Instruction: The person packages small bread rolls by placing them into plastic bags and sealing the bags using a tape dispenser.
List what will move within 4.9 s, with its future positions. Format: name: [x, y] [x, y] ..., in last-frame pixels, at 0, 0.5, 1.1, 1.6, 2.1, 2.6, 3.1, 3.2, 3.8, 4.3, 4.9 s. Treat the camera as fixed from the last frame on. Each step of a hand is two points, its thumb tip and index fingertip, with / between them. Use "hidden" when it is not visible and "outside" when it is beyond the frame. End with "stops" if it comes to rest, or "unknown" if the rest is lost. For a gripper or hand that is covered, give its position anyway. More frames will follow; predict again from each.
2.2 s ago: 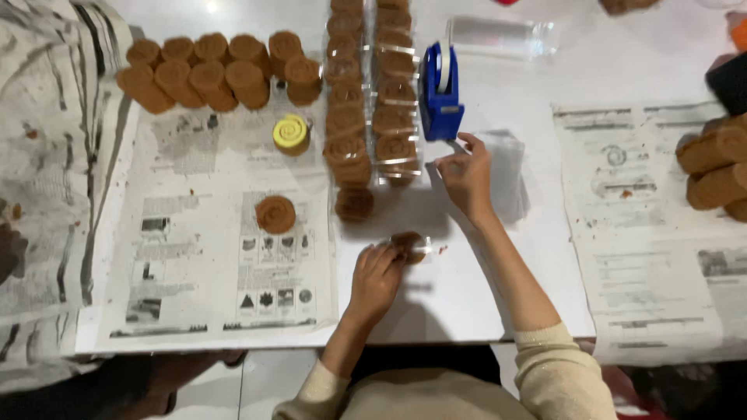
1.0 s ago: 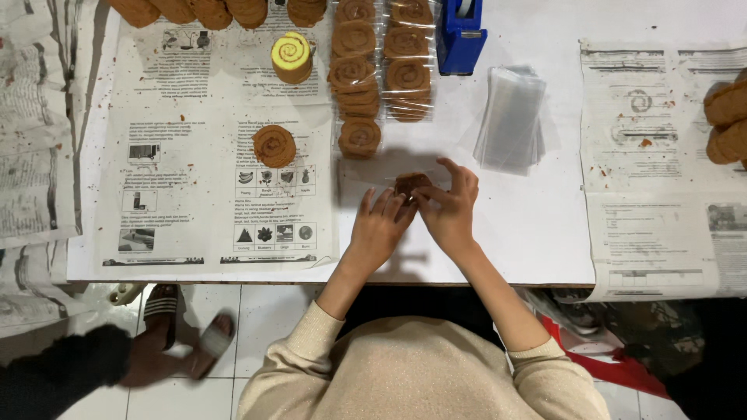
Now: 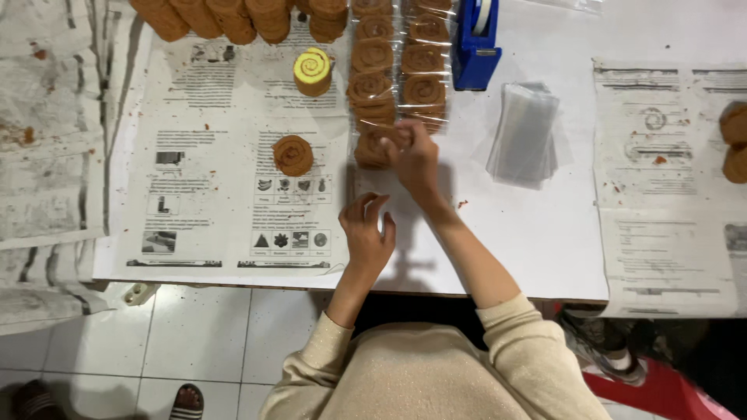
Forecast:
brown spiral bread roll: [292, 155] [292, 155] [292, 155] [292, 155] [292, 155] [290, 158] [299, 173] [299, 174] [297, 176] [300, 176] [351, 171]
clear plastic wrapper: hidden hidden [525, 134] [450, 181] [387, 200] hidden hidden hidden hidden hidden [377, 221]
left hand: [386, 213]/[389, 196] [394, 214]/[398, 204] [397, 213]/[404, 209] [406, 228]/[405, 212] [403, 250]/[405, 244] [396, 253]/[396, 251] [391, 252]/[393, 252] [393, 252]/[394, 250] [397, 253]/[398, 249] stops
right hand: [382, 141]/[397, 125] [465, 123]/[477, 111] [548, 145]/[549, 146] [466, 175]/[467, 166] [413, 171]/[420, 156] [283, 171]/[271, 146] [286, 169]/[294, 160] [284, 165]/[293, 162] [289, 170]/[292, 167] [305, 178]/[288, 168] [349, 192]/[330, 160]

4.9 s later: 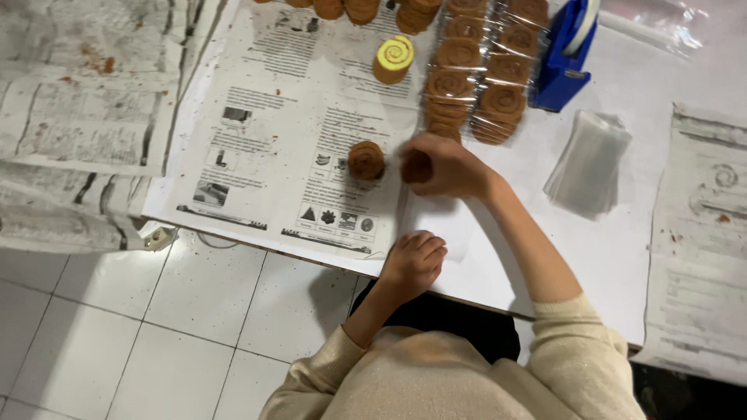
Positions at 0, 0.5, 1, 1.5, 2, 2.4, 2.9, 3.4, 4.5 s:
brown spiral bread roll: [417, 167] [456, 210] [461, 211] [466, 210] [469, 212] [473, 212] [471, 212] [470, 211] [480, 208]
clear plastic wrapper: [434, 228] [434, 228] [464, 216] [474, 199] [480, 203] [485, 210] [482, 212] [482, 210] [497, 207]
left hand: [443, 254]/[444, 252] [445, 259]/[447, 254] [457, 250]/[455, 250] [460, 206]/[460, 206] [476, 183]/[473, 181] [467, 203]/[467, 204] [456, 214]/[467, 201] [459, 220]/[468, 212] [473, 223]/[476, 207]
right hand: [411, 188]/[399, 152] [450, 236]/[451, 184] [465, 244]/[470, 219] [453, 244]/[458, 226] [450, 246]/[461, 227] [453, 244]/[462, 226] [459, 240]/[466, 223] [469, 238]/[475, 219] [565, 67]/[570, 69]

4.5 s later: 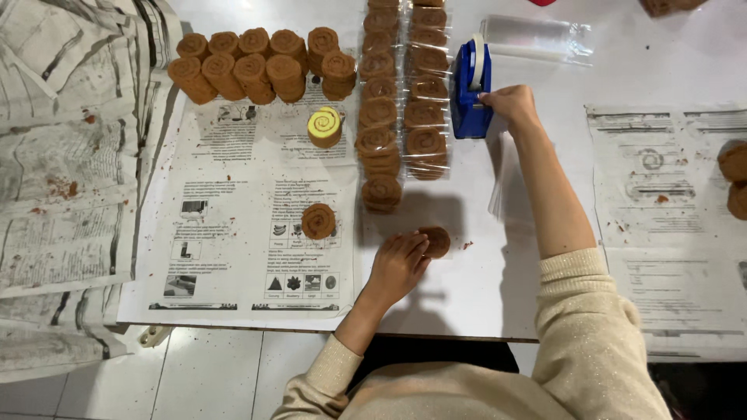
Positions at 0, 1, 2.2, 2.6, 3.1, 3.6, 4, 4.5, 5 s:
brown spiral bread roll: [433, 241] [434, 242] [434, 238] [433, 237] [399, 190] [387, 188] stops
clear plastic wrapper: [435, 241] [436, 242] [434, 238] [433, 237] [399, 190] hidden hidden hidden hidden
clear plastic wrapper: hidden hidden hidden hidden hidden hidden [534, 178] [545, 184] [415, 239]
left hand: [430, 257]/[428, 242] [432, 255]/[430, 241] [425, 257]/[432, 252] [428, 257]/[432, 251] [407, 252]/[405, 232] [405, 250]/[408, 235] [407, 249]/[414, 244] [410, 247]/[417, 241] [430, 304]/[422, 282]
right hand: [480, 98]/[485, 98] [487, 119]/[490, 123] [437, 241]/[443, 238] [438, 237]/[447, 226] [407, 182]/[417, 171] [456, 172]/[465, 172] [544, 181]/[556, 187] [557, 175]/[560, 174] [425, 248]/[435, 245]

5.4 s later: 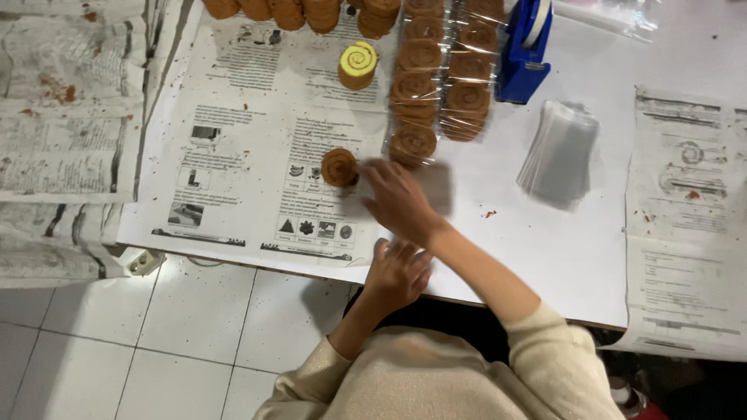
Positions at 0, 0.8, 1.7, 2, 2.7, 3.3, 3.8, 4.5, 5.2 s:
brown spiral bread roll: [338, 167] [367, 177] [443, 224] [444, 223] [453, 216] [456, 217] [452, 217] [457, 212] [456, 209]
clear plastic wrapper: hidden hidden [441, 230] [444, 229] [454, 210] [461, 217] [457, 216] [464, 212] [459, 210]
left hand: [430, 271]/[432, 253] [428, 270]/[432, 253] [433, 262]/[433, 260] [436, 242]/[438, 238] [450, 187]/[455, 177] [453, 214]/[455, 214] [441, 224]/[447, 216] [452, 222]/[454, 216] [452, 225]/[453, 212]
right hand: [366, 197]/[360, 168] [369, 200]/[353, 163] [445, 277]/[453, 255] [455, 243]/[457, 235] [438, 249]/[444, 230] [437, 251]/[443, 228] [446, 248]/[451, 231] [552, 71]/[563, 60] [530, 44]/[536, 57]

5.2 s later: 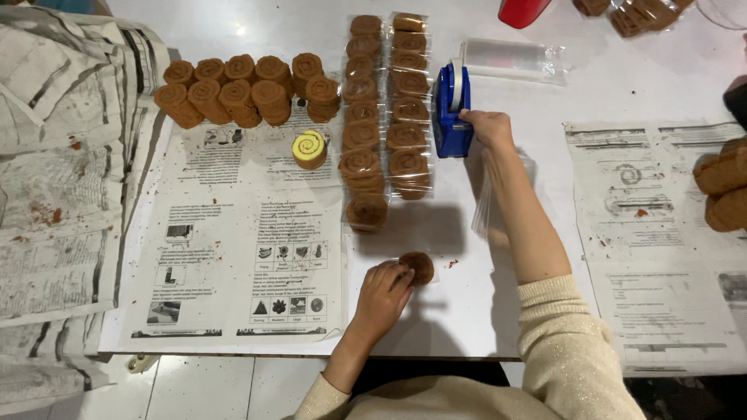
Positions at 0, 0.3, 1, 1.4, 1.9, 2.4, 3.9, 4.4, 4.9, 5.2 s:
brown spiral bread roll: [416, 268] [416, 268] [416, 269] [416, 269] [416, 267] [415, 268] [415, 272] [369, 210] [368, 210] [366, 204]
clear plastic wrapper: [419, 268] [419, 268] [419, 269] [419, 269] [417, 267] [417, 267] [415, 272] [369, 210] [368, 210] [366, 204]
left hand: [413, 285]/[413, 272] [414, 284]/[413, 272] [412, 282]/[416, 272] [413, 284]/[415, 277] [414, 284]/[412, 278] [412, 285]/[415, 280] [362, 223]/[364, 199] [345, 225]/[338, 206] [352, 221]/[335, 210] [360, 218]/[336, 205]
right hand: [456, 109]/[466, 117] [462, 128]/[467, 131] [467, 149]/[472, 152] [430, 257]/[431, 256] [420, 272]/[419, 266] [418, 275]/[420, 270] [412, 302]/[410, 257] [357, 225]/[370, 191] [373, 221]/[391, 205] [378, 213]/[389, 199]

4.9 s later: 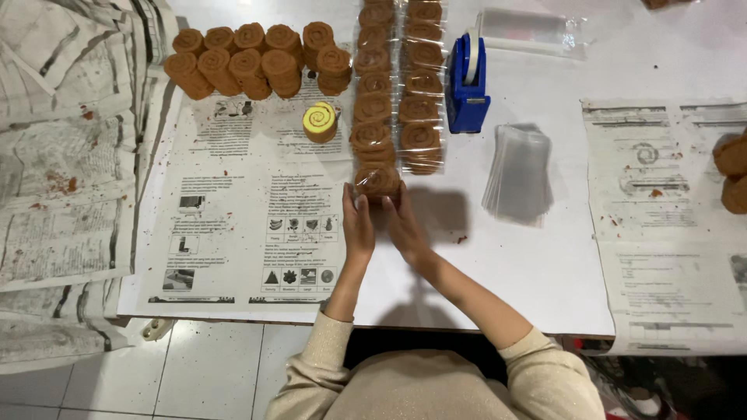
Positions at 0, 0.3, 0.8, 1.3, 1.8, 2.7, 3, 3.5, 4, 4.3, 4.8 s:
clear plastic wrapper: hidden hidden hidden hidden [515, 177] [520, 176] [511, 199] [416, 217] [390, 238] stops
left hand: [359, 193]/[343, 182] [367, 190]/[344, 178] [369, 198]/[329, 184] [444, 217]/[439, 199] [490, 234]/[482, 204] [491, 228]/[482, 201] [487, 230]/[482, 195] [414, 283]/[404, 251] [391, 278]/[386, 258] [397, 280]/[390, 257] [392, 277]/[388, 257]
right hand: [382, 192]/[400, 177] [386, 185]/[398, 172] [401, 207]/[417, 181] [504, 259]/[469, 191] [521, 180]/[544, 177] [543, 177]/[568, 155] [520, 180]/[534, 164] [431, 224]/[445, 191] [340, 127]/[313, 114] [318, 136]/[296, 114] [315, 134]/[307, 124]

